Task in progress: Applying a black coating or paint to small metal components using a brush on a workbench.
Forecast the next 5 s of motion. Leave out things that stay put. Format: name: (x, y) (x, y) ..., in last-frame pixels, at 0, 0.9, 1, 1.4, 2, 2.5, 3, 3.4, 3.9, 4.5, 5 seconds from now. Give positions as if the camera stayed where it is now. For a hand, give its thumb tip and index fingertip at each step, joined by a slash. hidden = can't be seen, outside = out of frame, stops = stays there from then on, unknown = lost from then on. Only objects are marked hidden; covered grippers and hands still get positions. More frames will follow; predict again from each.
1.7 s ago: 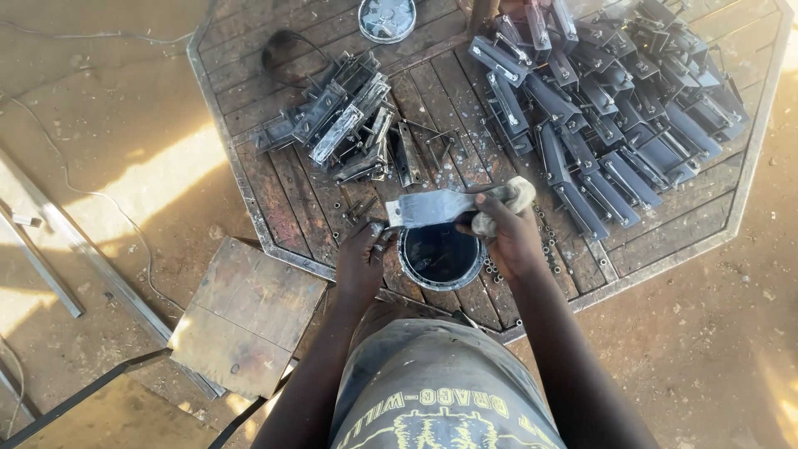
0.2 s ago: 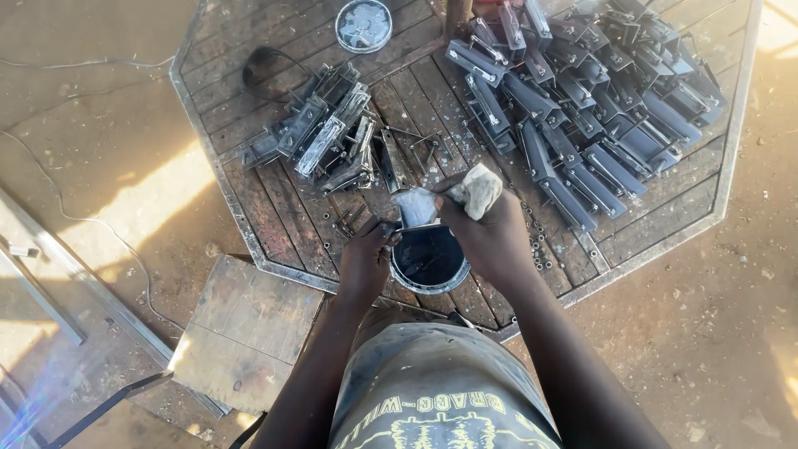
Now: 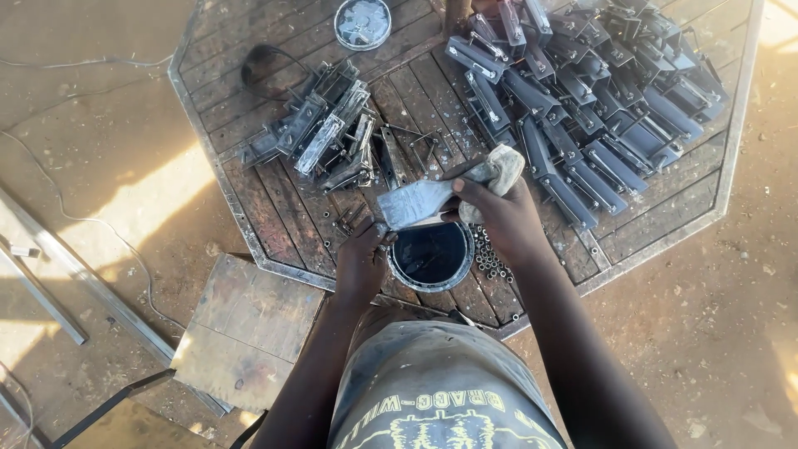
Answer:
paintbrush with rag-wrapped handle: (449, 190) (514, 188) (490, 186) (500, 182) (523, 213) (454, 200) (469, 184) (457, 187) (490, 195) (431, 188) (498, 142)
metal angle bracket with holes: (418, 218) (400, 198) (406, 204) (405, 202) (409, 188) (411, 167) (437, 174) (425, 186) (391, 204) (407, 191) (416, 202)
left hand: (383, 233)/(394, 233) (367, 223)/(375, 223) (371, 221)/(382, 226) (368, 209)/(379, 221) (367, 220)/(379, 222) (390, 212)/(390, 213) (403, 214)/(406, 239) (405, 228)/(392, 240) (373, 235)/(371, 244) (375, 222)/(371, 229) (377, 225)/(373, 233)
right hand: (455, 182)/(454, 176) (523, 184)/(525, 177) (494, 182)/(496, 174) (499, 180)/(500, 173) (517, 201)/(511, 211) (440, 201)/(443, 216) (443, 178)/(448, 186) (434, 191)/(441, 195) (495, 163)/(490, 187) (440, 177)/(443, 173) (481, 144)/(513, 128)

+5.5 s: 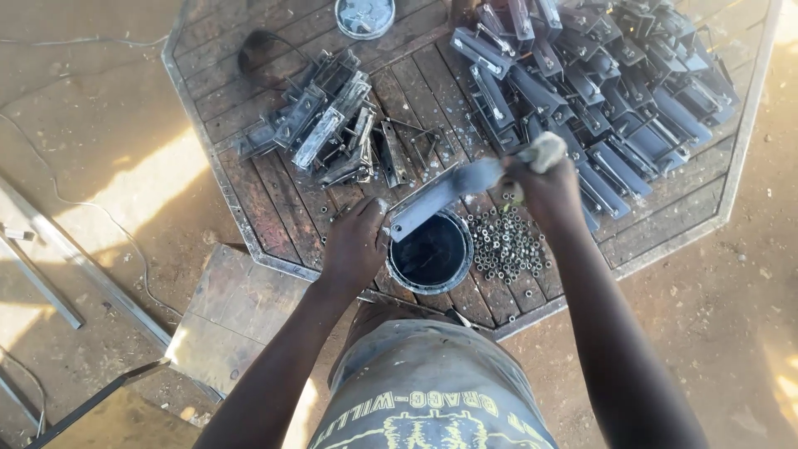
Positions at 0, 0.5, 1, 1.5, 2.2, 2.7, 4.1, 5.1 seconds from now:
paintbrush with rag-wrapped handle: (505, 167) (563, 164) (551, 171) (554, 152) (581, 153) (552, 170) (589, 167) (591, 158)
metal angle bracket with holes: (426, 202) (435, 199) (435, 190) (439, 193) (459, 195) (464, 198) (449, 182) (433, 162)
left hand: (384, 219)/(382, 222) (389, 211)/(385, 219) (386, 203)/(394, 207) (387, 194)/(399, 199) (389, 192)/(402, 201) (406, 187)/(416, 194) (402, 180)/(404, 179) (386, 205)/(378, 208)
right hand: (503, 172)/(512, 170) (554, 159)/(562, 160) (546, 169)/(551, 161) (543, 157)/(550, 150) (568, 152)/(577, 144) (537, 168)/(542, 159) (586, 156)/(596, 147) (585, 157)/(592, 148)

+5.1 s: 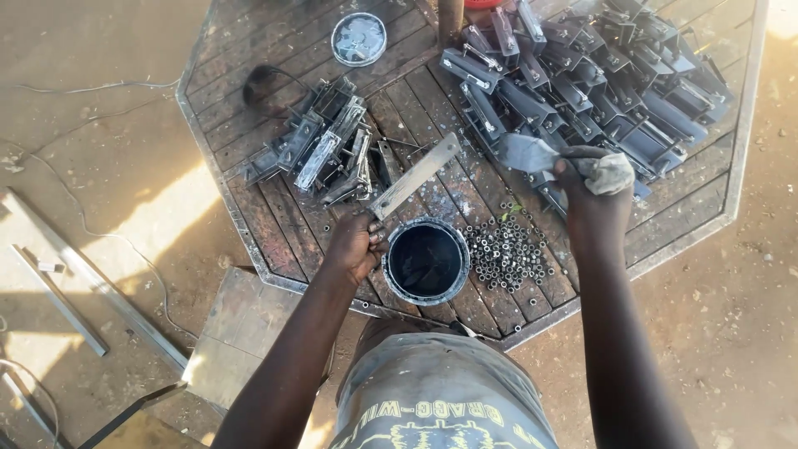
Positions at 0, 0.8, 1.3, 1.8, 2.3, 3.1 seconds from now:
paintbrush with rag-wrapped handle: (561, 162) (522, 161) (589, 147) (482, 217) (545, 200) (525, 258)
metal angle bracket with holes: (416, 176) (427, 187) (447, 193) (444, 181) (420, 183) (383, 181)
left hand: (375, 220)/(366, 223) (397, 228)/(391, 229) (400, 235)/(398, 233) (406, 224)/(400, 226) (389, 217)/(389, 222) (368, 230)/(363, 232)
right hand: (555, 161)/(562, 152) (516, 161)/(520, 150) (583, 146)/(591, 138) (473, 224)/(479, 212) (561, 198)/(556, 198) (536, 262)/(530, 259)

